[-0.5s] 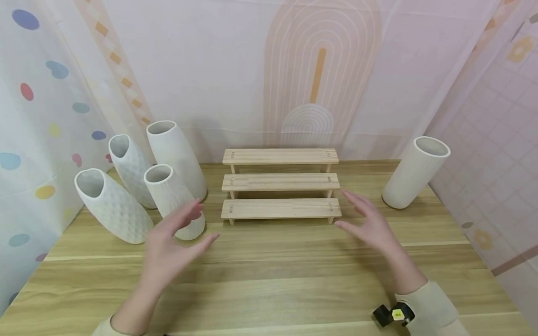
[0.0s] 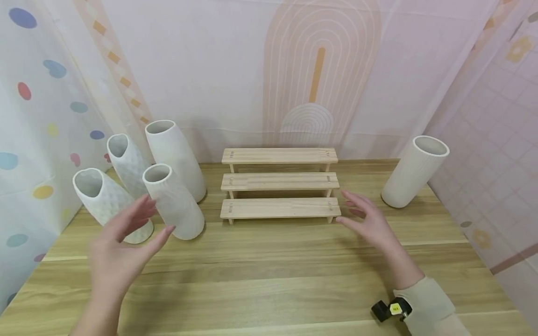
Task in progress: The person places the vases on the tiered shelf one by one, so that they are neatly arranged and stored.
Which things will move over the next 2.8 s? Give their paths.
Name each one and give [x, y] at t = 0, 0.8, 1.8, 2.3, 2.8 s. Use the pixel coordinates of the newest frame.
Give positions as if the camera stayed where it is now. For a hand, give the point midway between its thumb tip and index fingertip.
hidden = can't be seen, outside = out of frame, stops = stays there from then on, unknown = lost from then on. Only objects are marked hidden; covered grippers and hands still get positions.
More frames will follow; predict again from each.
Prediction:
left hand: [150, 215] [145, 196] [160, 186] stops

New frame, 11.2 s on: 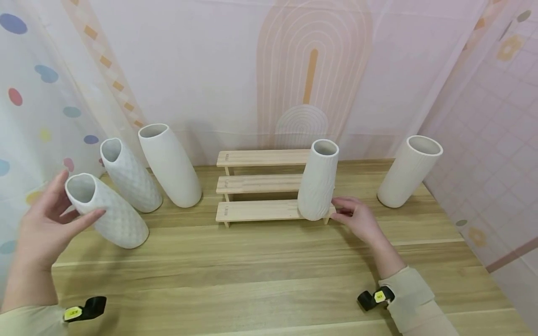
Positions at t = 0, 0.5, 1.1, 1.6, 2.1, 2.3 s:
white diamond-textured vase with heart-shaped mouth: [108, 212] [108, 212] [118, 208] [152, 201] [193, 197] [206, 195]
left hand: [77, 193] [81, 193] [91, 191] [127, 181] [171, 175] [186, 173]

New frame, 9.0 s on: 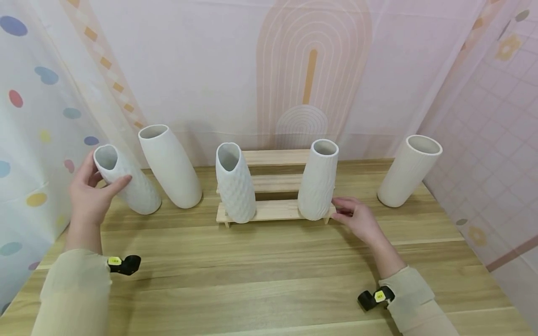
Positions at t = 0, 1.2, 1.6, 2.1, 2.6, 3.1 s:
white diamond-textured vase with heart-shaped mouth: [129, 180] [148, 203] [174, 211] [210, 214] [250, 206] [274, 184]
left hand: [110, 164] [126, 186] [153, 192] [191, 195] [234, 185] [260, 163]

